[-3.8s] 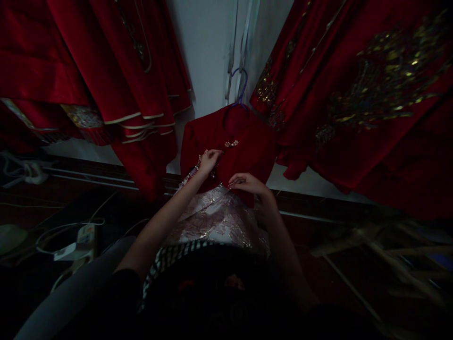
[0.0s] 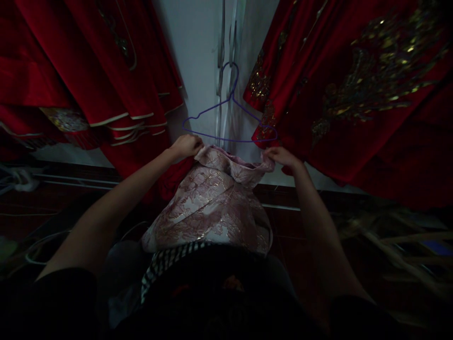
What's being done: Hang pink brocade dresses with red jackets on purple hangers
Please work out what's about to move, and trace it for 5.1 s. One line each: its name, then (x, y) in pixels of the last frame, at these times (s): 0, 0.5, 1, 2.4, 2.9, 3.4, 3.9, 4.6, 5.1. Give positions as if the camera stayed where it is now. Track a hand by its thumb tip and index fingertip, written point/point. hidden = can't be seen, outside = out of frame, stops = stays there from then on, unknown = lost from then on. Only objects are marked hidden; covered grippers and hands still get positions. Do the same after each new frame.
red jacket with jeweled clasps: (177, 178) (177, 178) (177, 178) (177, 178) (177, 178) (177, 178) (177, 178) (176, 175) (168, 151)
left hand: (202, 148)/(200, 147) (223, 158)/(223, 157) (221, 159)/(223, 157) (175, 133)/(177, 135) (175, 131)/(177, 134) (175, 130)/(177, 133) (181, 124)/(182, 127) (179, 168)/(178, 165) (180, 112)/(179, 114)
right hand: (265, 153)/(264, 156) (283, 139)/(279, 140) (287, 140)/(284, 142) (265, 119)/(264, 126) (266, 119)/(265, 126) (264, 120)/(265, 127) stops

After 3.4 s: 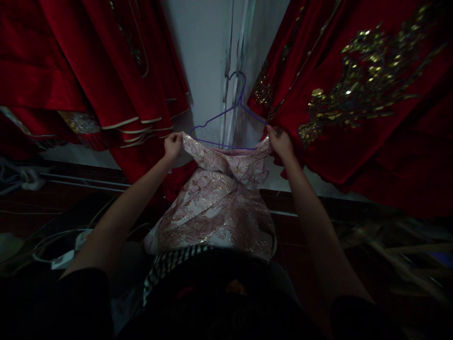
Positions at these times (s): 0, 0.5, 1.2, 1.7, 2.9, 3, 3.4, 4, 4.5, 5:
red jacket with jeweled clasps: (178, 179) (178, 179) (180, 177) (175, 154) (197, 156) (196, 155) (198, 151) (215, 139) (229, 137) (229, 140)
left hand: (181, 134)/(183, 136) (187, 128)/(188, 131) (183, 171)/(183, 167) (187, 117)/(186, 118) (204, 124)/(200, 131) (202, 123)/(199, 130) (201, 120)/(198, 127) (201, 123)/(195, 128) (208, 131)/(203, 136) (214, 140)/(208, 135)
right hand: (269, 126)/(269, 133) (268, 126)/(269, 133) (267, 126)/(269, 133) (266, 127)/(267, 135) (255, 126)/(256, 135) (250, 137)/(250, 142) (234, 158)/(231, 154) (243, 136)/(250, 130) (290, 137)/(287, 129) (280, 140)/(276, 125)

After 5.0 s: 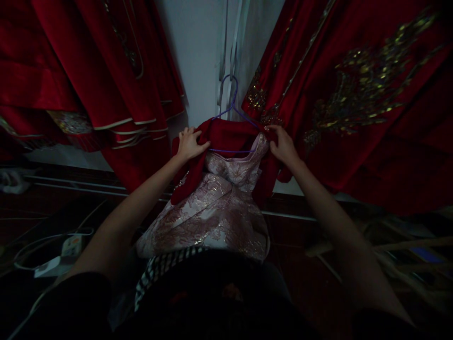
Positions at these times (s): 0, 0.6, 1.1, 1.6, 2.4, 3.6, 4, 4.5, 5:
red jacket with jeweled clasps: (223, 142) (218, 140) (217, 140) (221, 144) (223, 151) (224, 155) stops
left hand: (209, 142)/(202, 136) (206, 149)/(202, 145) (204, 148)/(200, 144) (201, 145)/(197, 144) (222, 149)/(222, 142) (225, 154)/(225, 151) (225, 156)/(226, 155) (227, 151)/(227, 150) (215, 158)/(231, 167)
right hand: (272, 142)/(268, 128) (252, 136)/(260, 125) (261, 138)/(257, 131) (228, 148)/(230, 137) (229, 151)/(229, 145) (229, 151)/(226, 145) (228, 153)/(227, 146) (230, 171)/(234, 160) (233, 172)/(229, 169)

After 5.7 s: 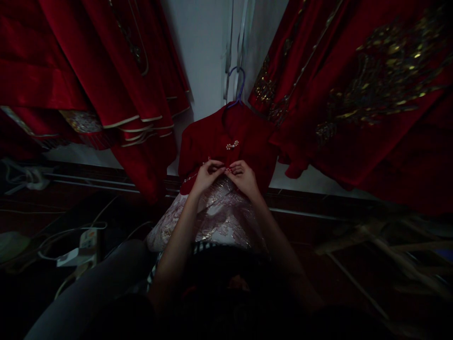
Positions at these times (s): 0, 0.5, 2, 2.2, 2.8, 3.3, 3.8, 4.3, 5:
left hand: (223, 169)/(222, 164) (213, 167)/(209, 158) (209, 164)/(210, 162) (206, 168)/(208, 164) (204, 183)/(201, 176) (204, 173)/(201, 170) (223, 187)/(221, 184) stops
right hand: (227, 172)/(231, 167) (224, 169)/(226, 164) (217, 164)/(213, 160) (228, 169)/(224, 167) (228, 182)/(230, 175) (227, 186)/(232, 182) (227, 186)/(230, 182) (225, 185)/(227, 182) (226, 185)/(226, 182)

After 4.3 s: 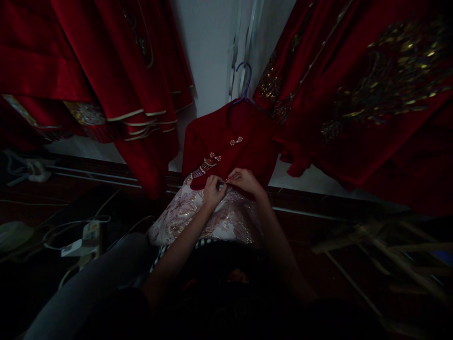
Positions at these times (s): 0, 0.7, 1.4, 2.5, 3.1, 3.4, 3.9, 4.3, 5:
left hand: (224, 183)/(223, 183) (224, 184)/(224, 182) (227, 186)/(224, 179) (226, 184)/(225, 180) (227, 185)/(225, 181) (226, 185)/(225, 182) (226, 184)/(225, 182) (217, 165)/(219, 164) (219, 158)/(220, 159)
right hand: (228, 181)/(229, 179) (228, 181)/(229, 179) (249, 171)/(248, 170) (229, 183)/(232, 180) (230, 183)/(233, 180) (229, 183)/(232, 180) (228, 183)/(232, 180) (236, 186)/(239, 182) (235, 186)/(238, 182)

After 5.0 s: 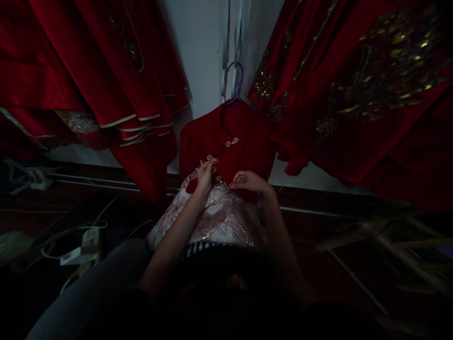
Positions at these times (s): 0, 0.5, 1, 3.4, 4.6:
red jacket with jeweled clasps: (229, 151) (230, 151) (232, 151) (183, 179) (181, 184)
pink brocade dress: (218, 215) (218, 215) (218, 215) (223, 200) (222, 202)
left hand: (214, 160)/(216, 161) (222, 148)/(219, 148) (229, 144)/(228, 141) (190, 165)/(189, 164) (223, 148)/(221, 149)
right hand: (232, 188)/(235, 184) (231, 191)/(232, 186) (216, 190)/(217, 186) (271, 123)/(271, 128) (263, 146)/(262, 148)

